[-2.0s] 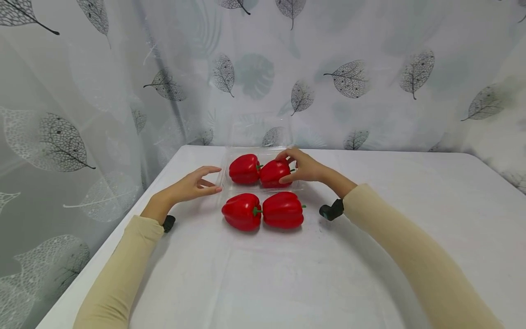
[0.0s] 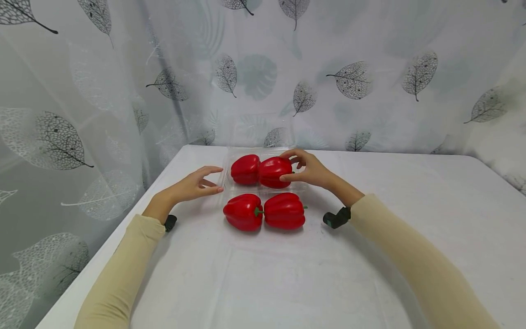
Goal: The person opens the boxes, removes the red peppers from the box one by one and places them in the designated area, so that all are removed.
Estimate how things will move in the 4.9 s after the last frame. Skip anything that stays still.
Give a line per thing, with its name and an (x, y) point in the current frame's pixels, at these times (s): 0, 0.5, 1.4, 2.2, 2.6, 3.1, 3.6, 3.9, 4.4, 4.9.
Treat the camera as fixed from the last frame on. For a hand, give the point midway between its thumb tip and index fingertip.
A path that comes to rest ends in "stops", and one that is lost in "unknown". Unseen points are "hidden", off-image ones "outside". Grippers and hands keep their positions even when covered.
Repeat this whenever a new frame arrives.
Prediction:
red bell pepper: (275, 173) (276, 171) (275, 170) (275, 168) (277, 168) (279, 169) (282, 167) (283, 167) (287, 168) (292, 167)
right hand: (283, 167) (285, 166) (285, 163) (286, 162) (289, 162) (290, 163) (293, 161) (295, 162) (299, 161) (305, 160)

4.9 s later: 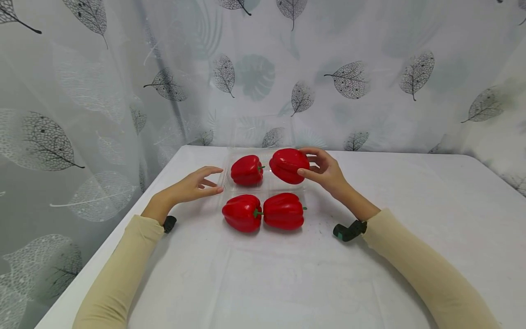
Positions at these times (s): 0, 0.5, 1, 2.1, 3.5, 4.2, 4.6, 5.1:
red bell pepper: (289, 166) (294, 165) (300, 162) (309, 161) (320, 164) (322, 167) (321, 170) (320, 173)
right hand: (302, 160) (307, 159) (314, 156) (322, 154) (332, 157) (333, 159) (331, 163) (330, 166)

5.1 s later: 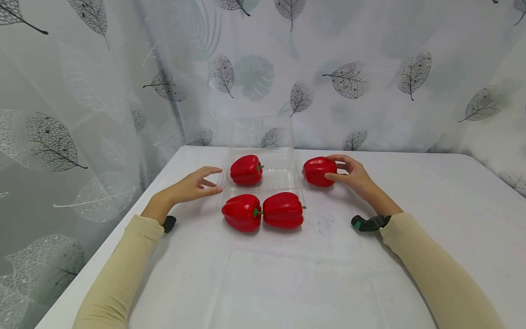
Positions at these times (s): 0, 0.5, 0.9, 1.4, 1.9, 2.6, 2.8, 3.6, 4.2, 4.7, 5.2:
right hand: (329, 165) (329, 165) (330, 165) (331, 163) (331, 162) (338, 154) (339, 152) (336, 152) (329, 153) (319, 157) (307, 165)

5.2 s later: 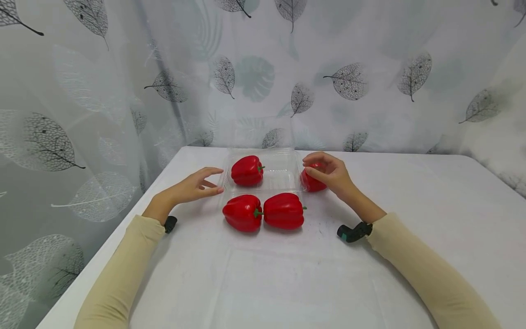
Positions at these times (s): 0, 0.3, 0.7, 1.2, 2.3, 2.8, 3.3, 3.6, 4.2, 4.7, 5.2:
right hand: (307, 165) (302, 168) (295, 169) (288, 166) (276, 165) (272, 166) (269, 165) (267, 165) (260, 165) (257, 170) (259, 171)

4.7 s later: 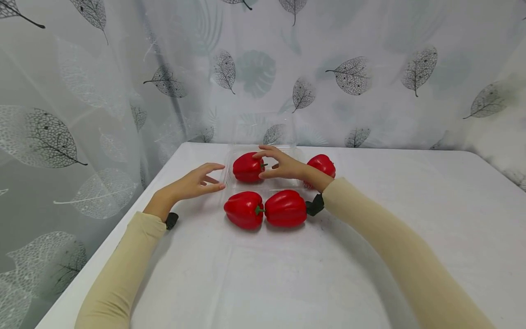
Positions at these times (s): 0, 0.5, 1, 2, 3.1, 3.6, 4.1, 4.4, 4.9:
right hand: (259, 167) (261, 168) (262, 166) (262, 167) (262, 170) (264, 168) (265, 165) (267, 165) (271, 163)

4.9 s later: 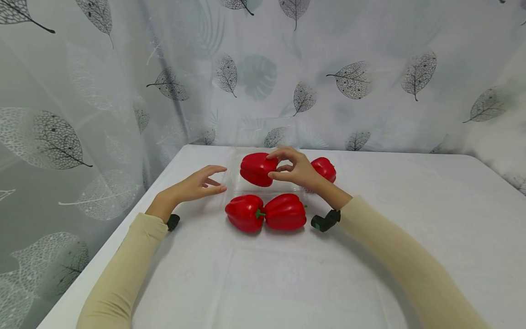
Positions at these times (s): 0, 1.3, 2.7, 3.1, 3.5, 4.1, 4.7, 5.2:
red bell pepper: (259, 169) (267, 169) (282, 166) (288, 167) (293, 167) (306, 167) (317, 168) (324, 168)
right hand: (271, 166) (280, 166) (297, 164) (304, 163) (310, 163) (323, 164) (334, 165) (340, 165)

